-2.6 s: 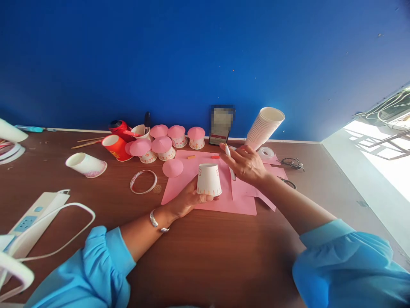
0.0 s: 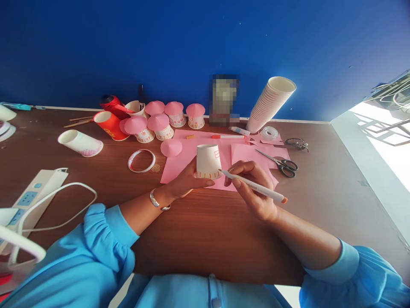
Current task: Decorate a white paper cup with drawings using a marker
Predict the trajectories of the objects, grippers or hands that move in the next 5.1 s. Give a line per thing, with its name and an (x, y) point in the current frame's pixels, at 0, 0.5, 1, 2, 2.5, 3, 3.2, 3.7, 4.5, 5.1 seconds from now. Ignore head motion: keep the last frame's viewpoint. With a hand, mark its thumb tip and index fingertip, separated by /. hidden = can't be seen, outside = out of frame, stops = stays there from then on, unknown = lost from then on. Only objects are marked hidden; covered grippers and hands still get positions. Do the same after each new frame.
white marker with orange end: (252, 186) (253, 190) (250, 191) (249, 191) (249, 192) (250, 194) (252, 194) (258, 182) (248, 197) (248, 199)
left hand: (215, 183)/(215, 161) (218, 183)/(217, 161) (220, 184)/(219, 162) (221, 184)/(219, 166) (221, 185)/(219, 168) (221, 185)/(220, 171) (220, 184)/(219, 167) (211, 174)/(218, 156) (219, 185)/(218, 171) (220, 186)/(220, 173)
right hand: (233, 179)/(233, 178) (230, 181)/(230, 181) (228, 181)/(228, 183) (227, 180)/(229, 183) (227, 181)/(228, 183) (228, 182)/(228, 185) (229, 185)/(229, 187) (235, 172)/(236, 172) (228, 186)/(227, 186) (226, 187)/(224, 188)

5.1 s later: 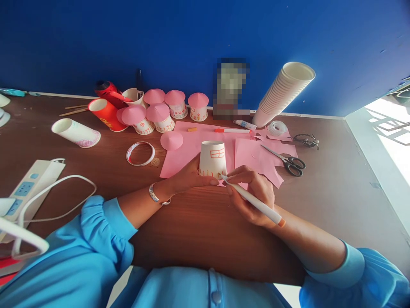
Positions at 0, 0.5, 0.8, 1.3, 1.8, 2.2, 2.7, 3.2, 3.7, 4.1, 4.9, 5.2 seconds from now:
white marker with orange end: (252, 199) (252, 199) (252, 199) (251, 198) (252, 199) (262, 199) (246, 172) (249, 174) (256, 191) (253, 194) (252, 195) (254, 198)
left hand: (223, 184)/(223, 169) (223, 186)/(224, 171) (225, 185)/(224, 169) (225, 186)/(225, 170) (224, 187)/(224, 171) (221, 182)/(220, 160) (217, 188)/(228, 166) (223, 183)/(222, 158) stops
right hand: (229, 186)/(227, 186) (228, 185)/(226, 185) (229, 183)/(227, 185) (228, 182)/(229, 185) (228, 184)/(229, 186) (238, 184)/(234, 182) (217, 186)/(230, 152) (223, 184)/(238, 149) (234, 181)/(237, 180) (232, 182)/(232, 184) (231, 182)/(233, 184) (233, 186)/(233, 188)

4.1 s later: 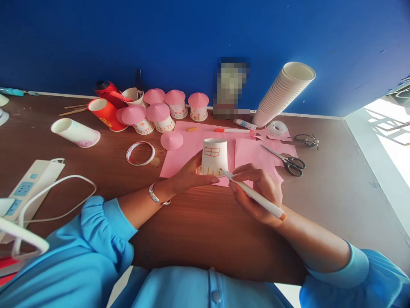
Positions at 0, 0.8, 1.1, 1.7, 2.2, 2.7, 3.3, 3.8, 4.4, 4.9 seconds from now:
white marker with orange end: (253, 194) (253, 195) (254, 198) (248, 167) (265, 176) (255, 201) (250, 200) (249, 198) (249, 200) (262, 174)
left hand: (223, 181)/(221, 159) (222, 181)/(220, 160) (221, 180)/(219, 159) (217, 184)/(228, 159) (221, 178)/(221, 157) (222, 178)/(219, 156) (223, 181)/(221, 155) (222, 182)/(222, 155) (223, 181)/(221, 155) (217, 177)/(218, 152)
right hand: (232, 182)/(233, 184) (231, 182)/(234, 184) (233, 186)/(234, 188) (220, 178)/(231, 150) (239, 186)/(246, 152) (236, 185)/(235, 189) (233, 183)/(231, 187) (232, 181)/(230, 184) (232, 183)/(229, 187) (234, 180)/(243, 160)

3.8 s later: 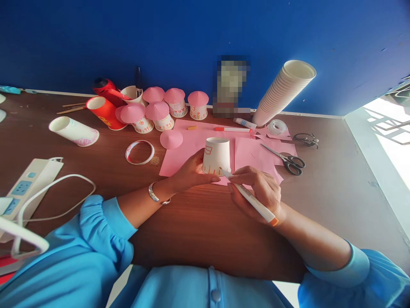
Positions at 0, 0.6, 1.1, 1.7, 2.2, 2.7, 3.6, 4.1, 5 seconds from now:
white marker with orange end: (249, 197) (249, 199) (262, 173) (243, 163) (251, 196) (248, 198) (247, 200) (254, 162) (257, 199)
right hand: (232, 180)/(230, 183) (232, 182)/(229, 186) (234, 179)/(243, 159) (220, 177)/(231, 147) (237, 185)/(236, 185) (233, 184)/(234, 188) (233, 186)/(234, 190) (223, 180)/(239, 150) (241, 187)/(233, 181)

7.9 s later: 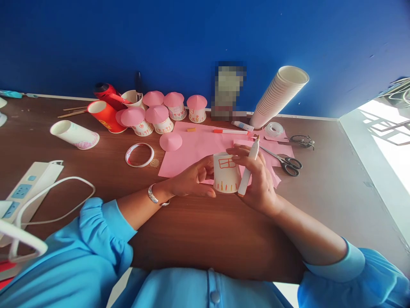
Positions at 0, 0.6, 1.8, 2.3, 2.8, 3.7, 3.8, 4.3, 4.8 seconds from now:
white paper cup with window drawings: (226, 173) (212, 155) (214, 157) stops
white marker with orange end: (249, 167) (253, 177) (242, 197) (241, 196) (242, 200) (254, 196) (254, 196) (251, 195) (252, 199)
left hand: (219, 197)/(231, 162) (218, 176)/(215, 151) (220, 178)/(215, 155) (220, 178)/(215, 154) (221, 179)/(215, 154) (217, 179)/(217, 155) stops
right hand: (226, 175)/(229, 160) (226, 186)/(233, 163) (230, 187)/(227, 187) (231, 186)/(227, 186) (229, 187)/(228, 191) (236, 182)/(237, 185) (236, 181)/(236, 184) (235, 181)/(234, 184) (235, 184)/(234, 188)

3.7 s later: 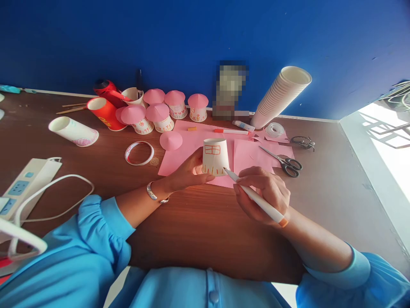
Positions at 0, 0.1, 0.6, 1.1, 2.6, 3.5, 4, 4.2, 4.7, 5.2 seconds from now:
white marker with orange end: (255, 197) (254, 197) (252, 195) (253, 199) (267, 203) (247, 200) (247, 199) (246, 198) (247, 201) (253, 171)
right hand: (237, 182)/(238, 185) (236, 182)/(237, 184) (236, 181)/(235, 184) (236, 184)/(235, 188) (249, 193)/(236, 178) (230, 185)/(231, 187) (230, 184)/(230, 186) (230, 183)/(230, 186) (229, 186)/(231, 190) (226, 182)/(234, 161)

